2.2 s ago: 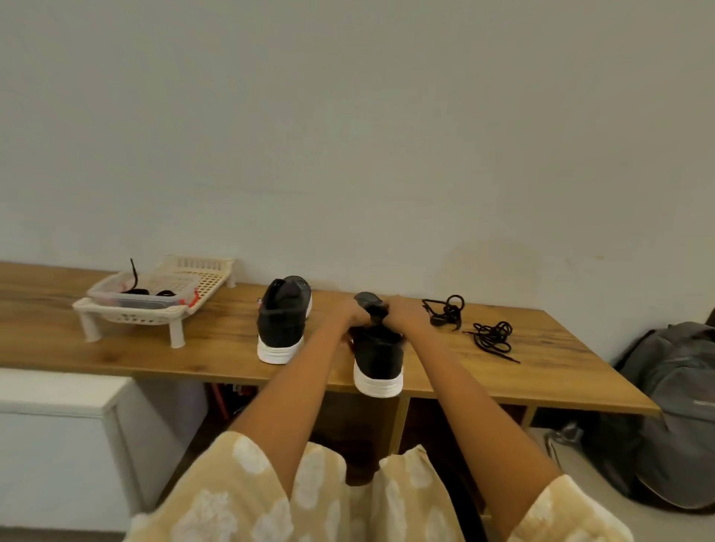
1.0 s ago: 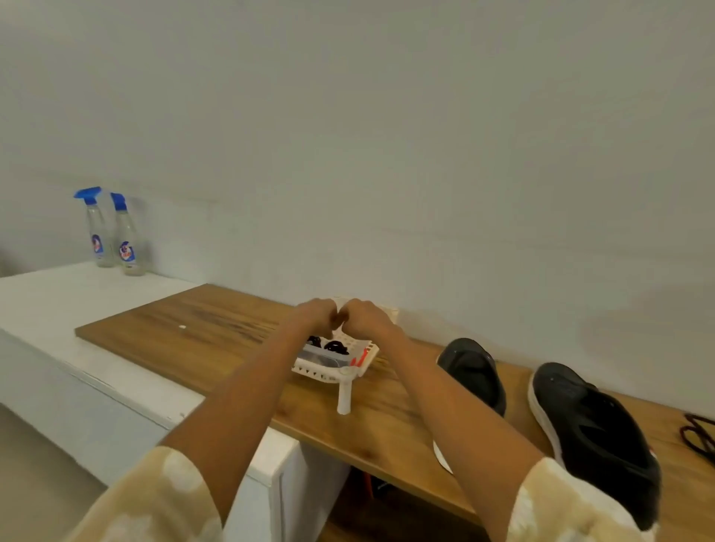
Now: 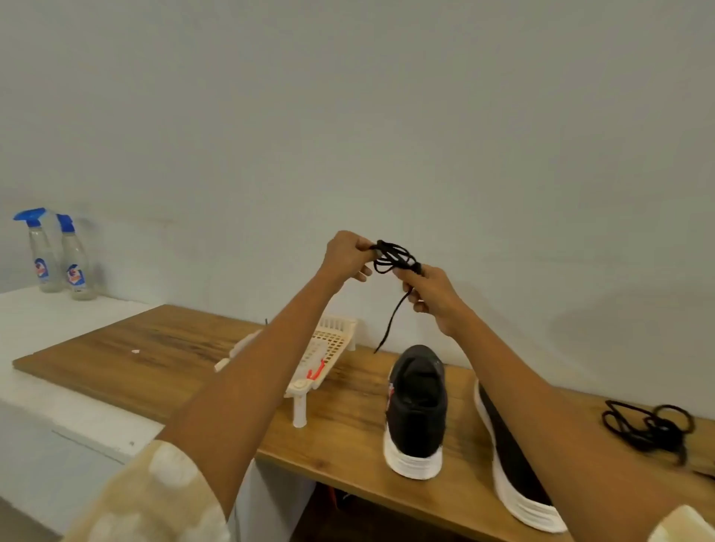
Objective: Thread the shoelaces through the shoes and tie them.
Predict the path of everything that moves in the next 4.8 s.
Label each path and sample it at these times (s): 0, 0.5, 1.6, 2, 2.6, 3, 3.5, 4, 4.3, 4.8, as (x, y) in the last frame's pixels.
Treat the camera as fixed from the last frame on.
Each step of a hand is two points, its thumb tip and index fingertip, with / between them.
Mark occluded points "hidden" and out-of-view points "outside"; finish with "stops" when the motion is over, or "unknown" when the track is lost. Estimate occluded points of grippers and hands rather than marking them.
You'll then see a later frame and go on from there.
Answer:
black shoelace: (393, 258) (573, 331) (577, 405) (627, 440) (619, 414) (575, 387) (579, 415) (580, 411) (578, 361) (607, 301)
left hand: (376, 252)/(376, 254) (559, 325)/(541, 329) (562, 394)/(571, 389) (599, 427)/(586, 384) (606, 406)/(585, 395) (594, 363)/(566, 369) (591, 305)/(593, 325) (585, 297)/(587, 316) (560, 345)/(545, 332) (562, 271)/(558, 277)
right hand: (396, 272)/(397, 278) (598, 351)/(597, 350) (626, 306)/(621, 301) (637, 314)/(632, 306) (632, 338)/(624, 330) (612, 393)/(613, 389) (564, 387)/(565, 381) (567, 418)/(569, 420) (594, 349)/(600, 338) (613, 286)/(609, 269)

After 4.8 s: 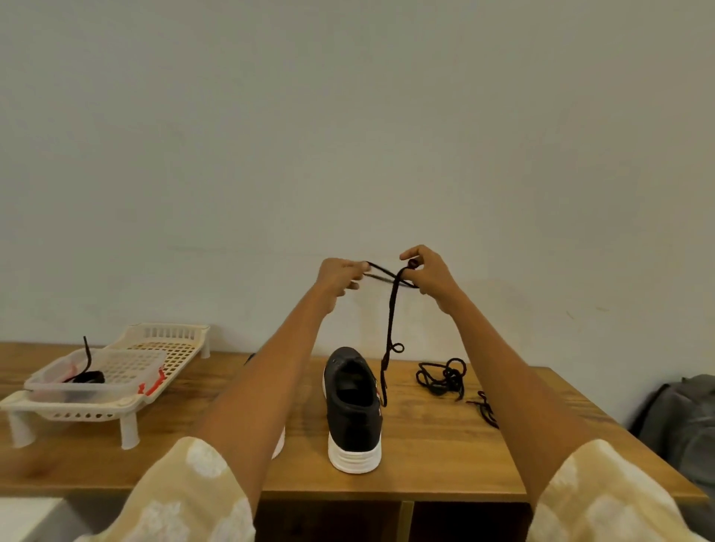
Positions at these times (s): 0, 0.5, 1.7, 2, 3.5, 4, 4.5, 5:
black shoelace: (398, 285) (371, 284) (361, 318) (343, 350) (428, 401) (416, 404) (404, 409) (396, 414)
left hand: (369, 264)/(369, 269) (266, 260)/(272, 256) (265, 229)/(273, 231) (300, 235)/(312, 232) (395, 328)/(399, 347) (397, 329)/(398, 334) (398, 347)/(399, 354) (370, 358)/(355, 364)
right hand: (404, 274)/(402, 261) (436, 294)/(429, 296) (394, 297)/(387, 309) (348, 325)/(348, 306) (433, 350)/(413, 356) (442, 377)/(413, 375) (408, 316)/(395, 323) (377, 337)/(370, 352)

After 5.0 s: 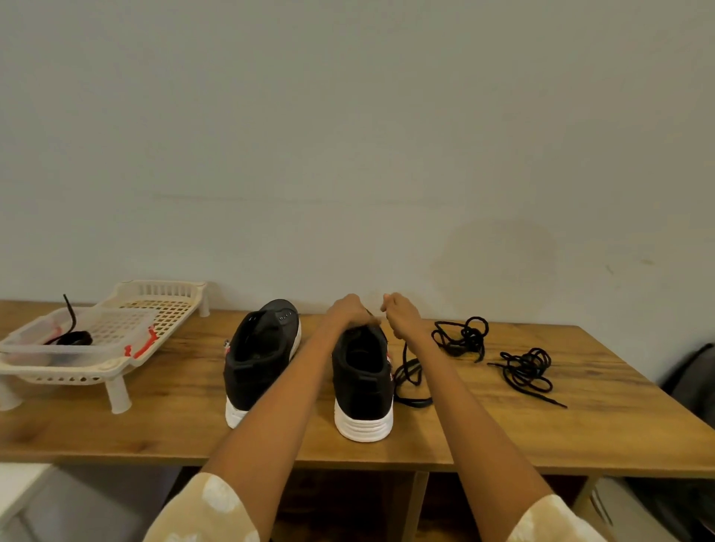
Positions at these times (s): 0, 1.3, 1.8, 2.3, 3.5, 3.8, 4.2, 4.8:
black shoelace: (409, 377) (408, 374) (407, 373) (409, 369) (367, 310) (381, 334) (389, 335) (399, 338)
left hand: (381, 316)/(364, 323) (357, 324)/(368, 321) (347, 308)/(355, 319) (366, 310)/(371, 309) (363, 311)/(365, 311) (334, 305)/(335, 303) (327, 307)/(327, 303) (364, 305)/(391, 300)
right hand: (388, 294)/(381, 310) (383, 320)/(377, 318) (364, 310)/(359, 313) (349, 228)/(342, 232) (373, 204)/(371, 210) (367, 322)/(376, 326) (391, 321)/(392, 322) (410, 253)/(403, 254)

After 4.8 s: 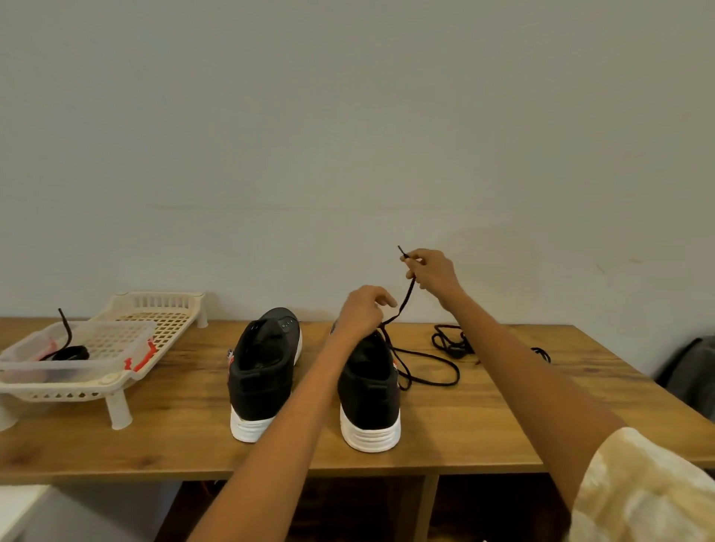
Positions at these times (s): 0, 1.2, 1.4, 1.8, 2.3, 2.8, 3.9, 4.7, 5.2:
black shoelace: (401, 342) (405, 374) (406, 374) (406, 372) (408, 377) (401, 357) (339, 294) (373, 327) (378, 326)
left hand: (366, 310)/(392, 304) (332, 326)/(332, 325) (326, 329)/(333, 325) (330, 327)/(336, 324) (330, 328)/(340, 326) (329, 297)/(333, 298) (311, 283)/(324, 282) (320, 312)/(332, 312) (323, 290)/(326, 294)
right hand: (409, 257)/(402, 259) (350, 323)/(350, 329) (348, 325)/(347, 327) (348, 324)/(347, 326) (349, 322)/(346, 324) (338, 312)/(345, 322) (340, 263)/(343, 270) (380, 333)/(381, 338) (411, 322)/(403, 318)

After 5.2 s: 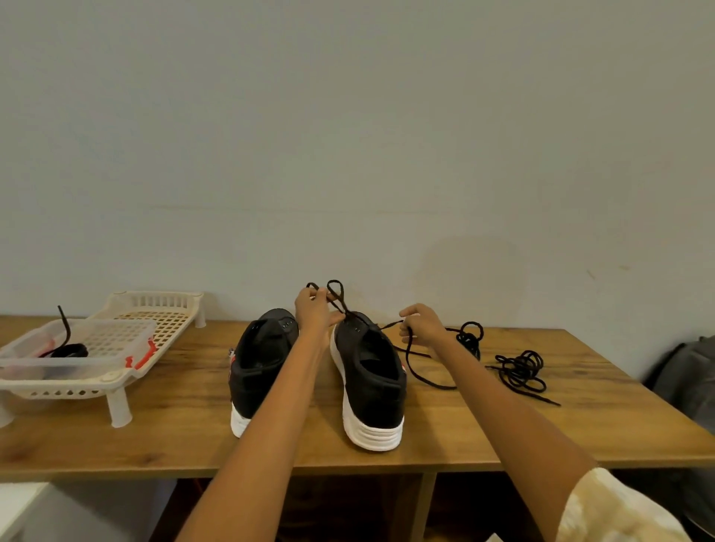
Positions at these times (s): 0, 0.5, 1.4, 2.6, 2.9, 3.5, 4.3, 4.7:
black shoelace: (378, 327) (361, 303) (382, 282) (398, 339) (406, 364) (407, 356) (377, 308) (371, 292)
left hand: (324, 292)/(327, 295) (351, 287)/(357, 294) (291, 245)/(303, 248) (319, 307)/(324, 291) (353, 321)/(365, 306) (351, 335)/(364, 329) (362, 278)/(367, 283) (317, 294)/(320, 292)
right hand: (410, 324)/(401, 320) (350, 318)/(354, 328) (401, 257)/(399, 258) (391, 298)/(394, 302) (367, 291)/(357, 290) (408, 324)/(403, 325) (356, 301)/(360, 301) (420, 274)/(412, 295)

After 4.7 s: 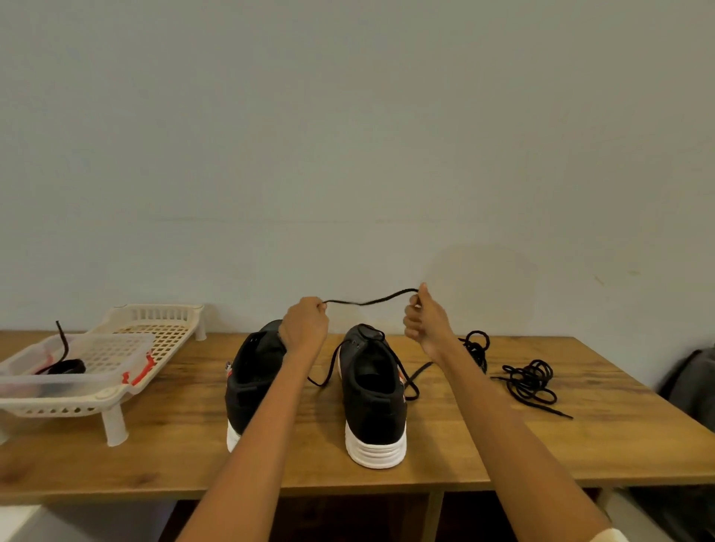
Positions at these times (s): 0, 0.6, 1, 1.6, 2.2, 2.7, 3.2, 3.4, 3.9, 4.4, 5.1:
black shoelace: (371, 303) (371, 342) (370, 334) (388, 190) (377, 267) (397, 351) (400, 355) (393, 334) (398, 349) (405, 362) (413, 378)
left hand: (317, 305)/(320, 303) (333, 291)/(345, 298) (337, 231)/(349, 243) outside (342, 134)/(351, 139) (340, 325)/(348, 325) (363, 332)/(359, 346) (356, 328)/(348, 337) (353, 313)/(362, 306) (366, 318)/(372, 310) (371, 331)/(373, 330)
right hand: (421, 283)/(414, 305) (367, 329)/(384, 338) (383, 260)/(384, 262) outside/(404, 28) (424, 136)/(414, 132) (378, 336)/(391, 343) (398, 334)/(400, 335) (416, 327)/(416, 327) (383, 309)/(379, 309) (370, 319)/(374, 315) (384, 343)/(385, 348)

